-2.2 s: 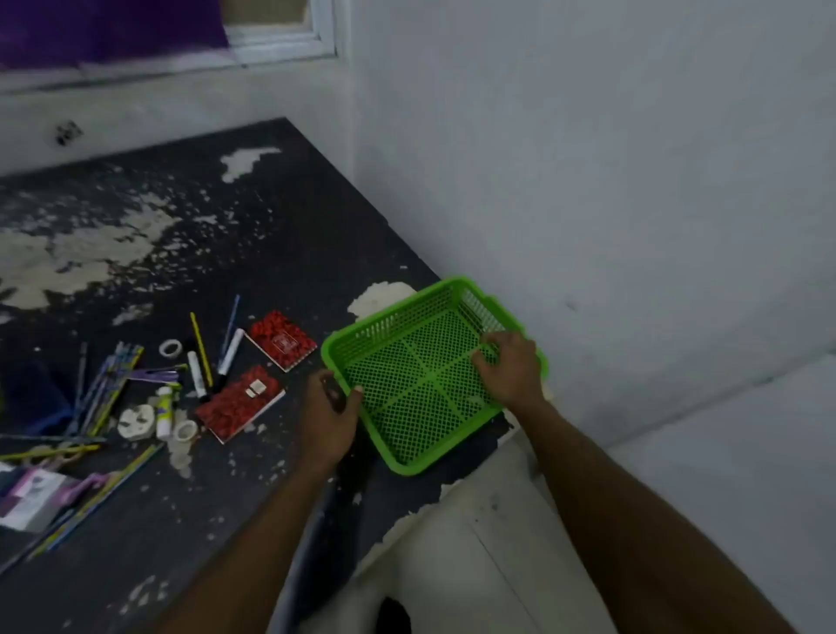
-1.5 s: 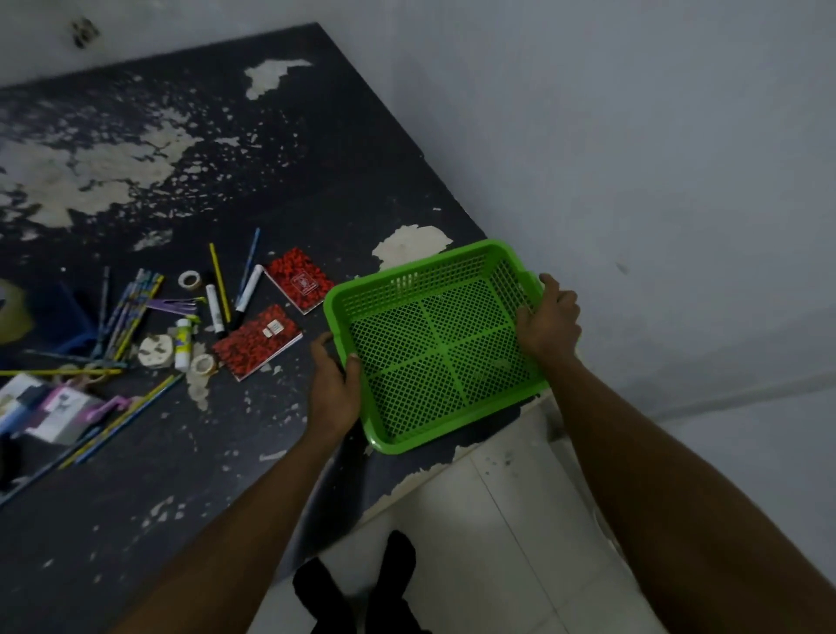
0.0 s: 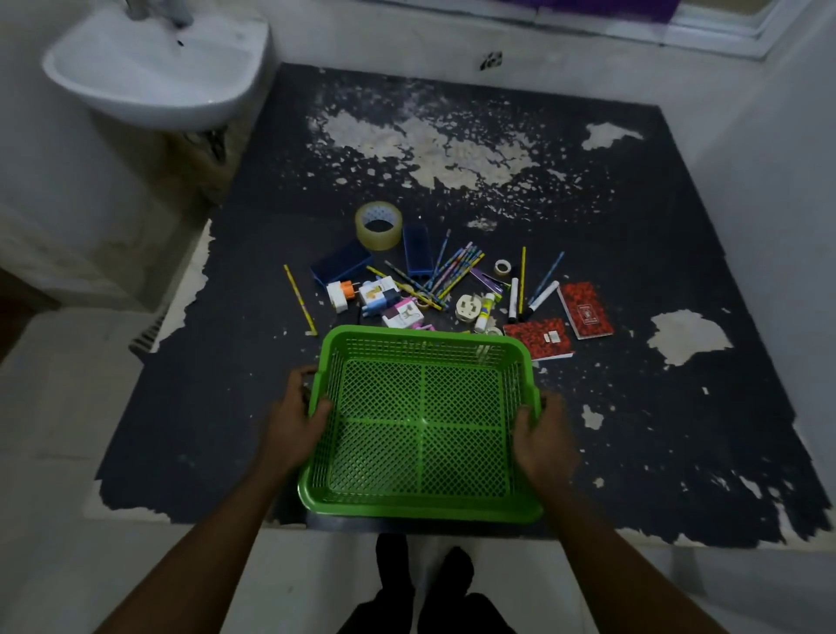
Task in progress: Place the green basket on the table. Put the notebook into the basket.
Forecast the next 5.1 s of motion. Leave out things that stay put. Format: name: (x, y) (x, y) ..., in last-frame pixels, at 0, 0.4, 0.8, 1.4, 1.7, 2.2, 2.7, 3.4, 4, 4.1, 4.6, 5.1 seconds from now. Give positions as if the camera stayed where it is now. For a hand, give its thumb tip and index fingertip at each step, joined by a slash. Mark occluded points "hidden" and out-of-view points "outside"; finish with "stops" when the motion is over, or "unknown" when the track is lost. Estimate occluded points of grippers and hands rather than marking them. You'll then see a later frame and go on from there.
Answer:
red notebook: (538, 340) (538, 340) (538, 340) (532, 340) (541, 343) (418, 359) (361, 391) (362, 395) (362, 384) stops
left hand: (327, 399)/(322, 372) (368, 339)/(348, 320) (445, 335)/(438, 332) (442, 338)/(432, 334) (445, 332)/(441, 328) (351, 322)/(356, 329) (350, 320)/(356, 332) (351, 320)/(357, 331) (435, 319)/(433, 320) (478, 331)/(472, 329) (508, 336)/(494, 343) (502, 335)/(496, 334)
right hand: (525, 403)/(533, 402) (489, 348)/(504, 336) (489, 342)/(492, 335) (531, 366)/(539, 321) (527, 366)/(555, 330) (411, 358)/(413, 353) (372, 396)/(371, 385) (363, 433)/(386, 383) (481, 314)/(484, 329) (532, 309)/(532, 321) (567, 320)/(612, 304) (552, 319)/(592, 324)

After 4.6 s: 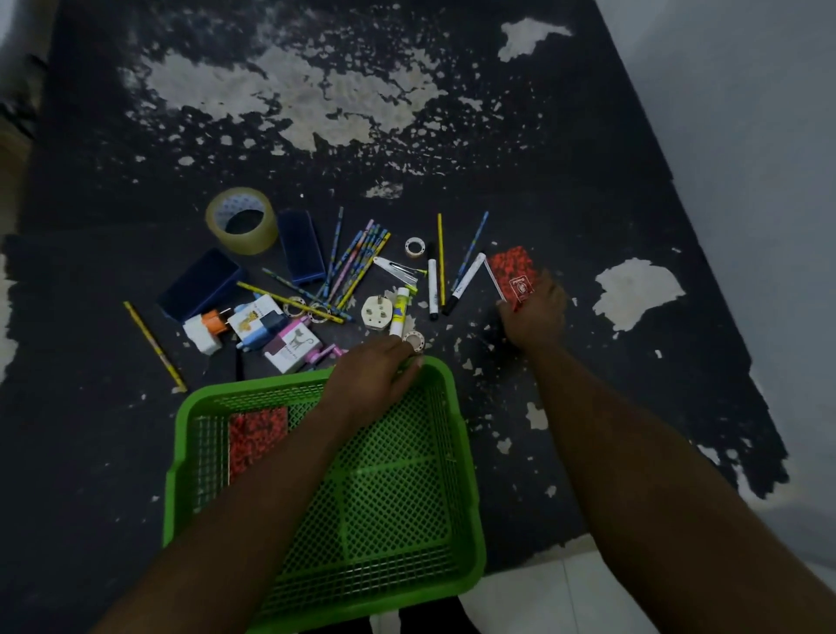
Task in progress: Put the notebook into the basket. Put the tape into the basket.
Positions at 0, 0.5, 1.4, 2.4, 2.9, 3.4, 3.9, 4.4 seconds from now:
red notebook: (516, 277) (521, 293) (258, 458) (248, 461) stops
large roll of clear tape: (242, 220) (242, 220) (242, 220) (242, 220) (244, 217) (240, 326) (262, 551) (257, 552)
left hand: (419, 360)/(408, 364) (413, 360)/(408, 354) (205, 383)/(212, 408) (203, 382)/(210, 407) (210, 385)/(212, 410) (202, 381)/(211, 407) stops
right hand: (499, 304)/(549, 274) (478, 313)/(529, 304) (266, 466)/(278, 454) (236, 286)/(240, 264) (257, 236)/(251, 226) (255, 371)/(254, 354) (304, 573)/(287, 558) (295, 569)/(281, 552)

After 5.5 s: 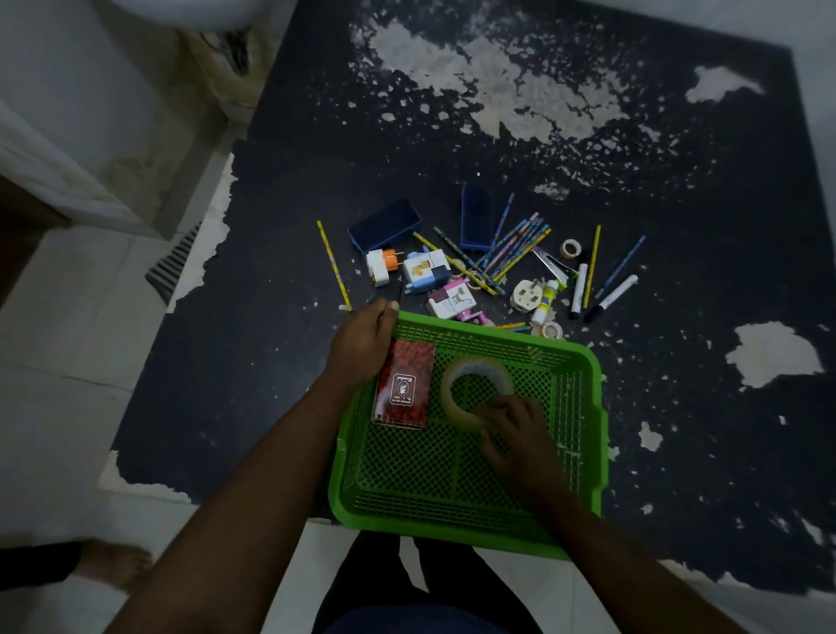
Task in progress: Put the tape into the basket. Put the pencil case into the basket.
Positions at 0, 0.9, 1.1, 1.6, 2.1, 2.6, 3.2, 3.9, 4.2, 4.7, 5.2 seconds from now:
large roll of clear tape: (477, 392) (463, 380) stops
dark blue pencil case: (477, 217) (477, 217) (476, 213) (495, 205) (545, 379) (533, 377) (546, 405) (541, 428) stops
dark blue pencil case: (384, 226) (384, 226) (384, 226) (384, 226) (384, 226) (384, 226) (384, 226) (384, 226) (384, 226) (376, 230) (557, 308)
right hand: (482, 433)/(478, 410) (470, 264)/(479, 248) (465, 239)/(492, 223) (489, 230)/(521, 212) (554, 425)/(565, 374) (553, 409)/(551, 360) (524, 424)/(561, 368) (492, 394)/(525, 339) (428, 268)/(435, 262) (398, 234)/(378, 206) (546, 304)/(585, 295)

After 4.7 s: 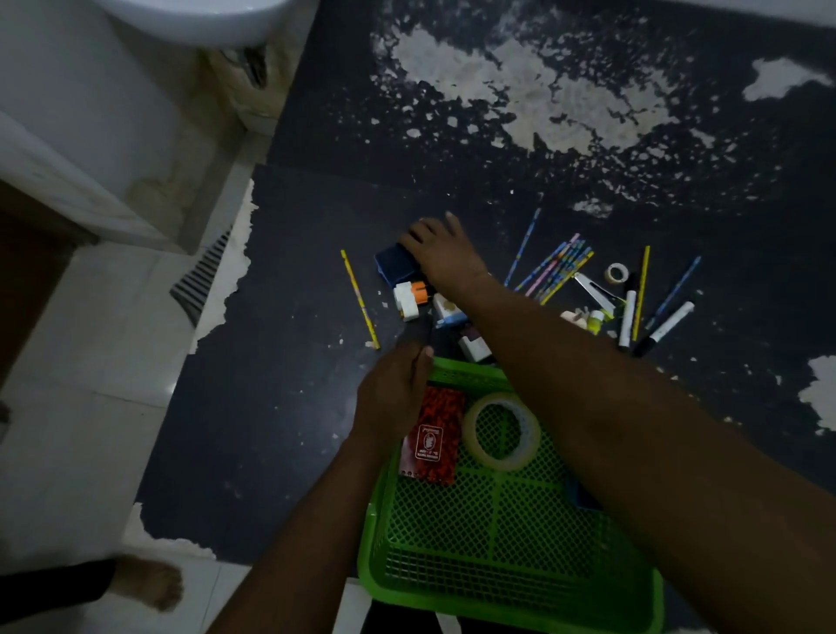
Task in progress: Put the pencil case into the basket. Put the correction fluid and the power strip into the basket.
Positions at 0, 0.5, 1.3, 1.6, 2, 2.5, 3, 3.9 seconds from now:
dark blue pencil case: (404, 260) (616, 363) (607, 446) (606, 469) stops
pink and white sharpener: (474, 345) (474, 345) (474, 345) (474, 345) (474, 345) (525, 332) (584, 449) (566, 438)
left hand: (424, 352)/(422, 373) (429, 350)/(418, 371) (431, 349)/(421, 375) (463, 337)/(457, 333) (492, 337)/(494, 310) (535, 360)/(526, 299) (609, 477)/(577, 421) (562, 449)/(549, 417)
right hand: (427, 264)/(406, 234) (605, 360)/(650, 350) (592, 439)/(640, 405) (593, 403)/(606, 389) (598, 401)/(609, 390) (598, 403)/(609, 389) (592, 403)/(603, 393) (595, 404)/(609, 389)

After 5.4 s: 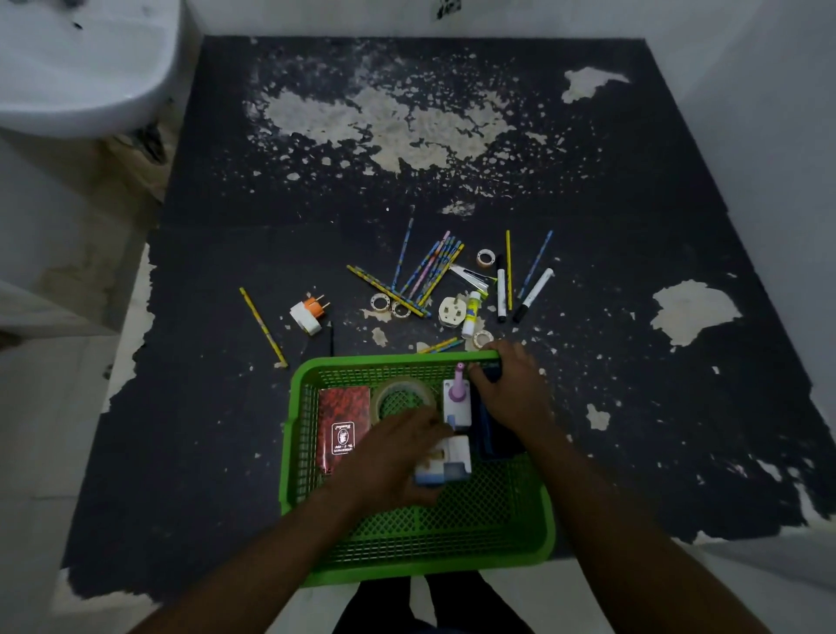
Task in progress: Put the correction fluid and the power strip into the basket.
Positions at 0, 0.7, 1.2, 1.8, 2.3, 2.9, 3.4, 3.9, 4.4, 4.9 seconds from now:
orange and white plug adapter: (307, 314) (307, 314) (307, 314) (311, 310) (385, 354) (398, 414) (400, 407) stops
round white socket adapter: (452, 311) (452, 311) (452, 311) (452, 311) (452, 311) (452, 311) (452, 311) (454, 306) (393, 448) (389, 466)
left hand: (437, 500)/(450, 429) (453, 488)/(452, 432) (465, 478)/(456, 419) (324, 324)/(309, 295) (402, 384)/(383, 331) (399, 420)/(406, 396) (454, 321)/(452, 299) (452, 316)/(443, 287) (391, 474)/(390, 425) (372, 501)/(374, 451)

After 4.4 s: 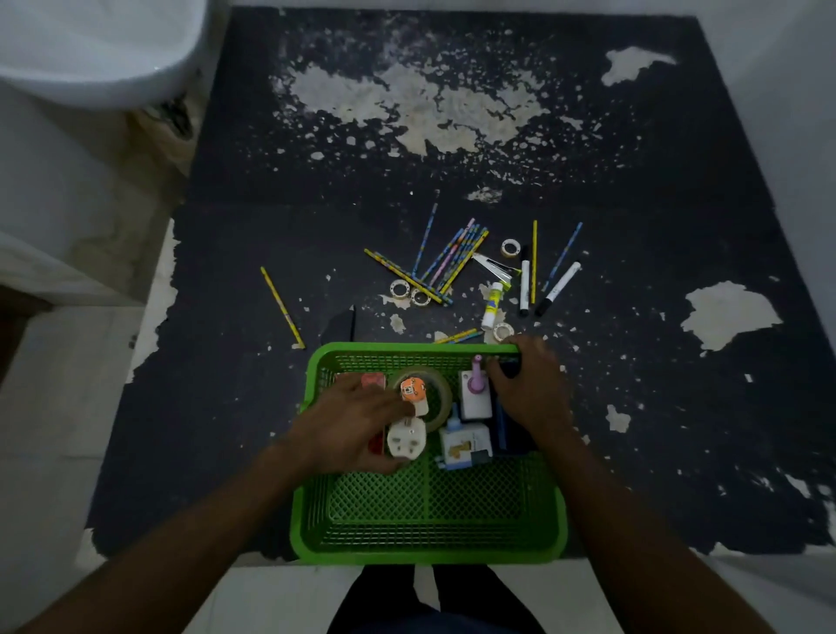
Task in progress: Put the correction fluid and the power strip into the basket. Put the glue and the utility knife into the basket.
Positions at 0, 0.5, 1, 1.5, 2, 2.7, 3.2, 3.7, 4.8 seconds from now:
round white socket adapter: (406, 438) (401, 454) stops
yellow and white glue stick: (492, 305) (492, 305) (492, 305) (496, 295) (464, 301) (389, 412) (337, 488) (337, 488) hidden
left hand: (403, 464)/(405, 414) (383, 487)/(387, 438) (447, 423)/(423, 390) (500, 308)/(476, 296) (459, 321)/(449, 310) (337, 460)/(338, 457) (374, 362)/(344, 362) (351, 333)/(321, 312) (386, 464)/(370, 450)

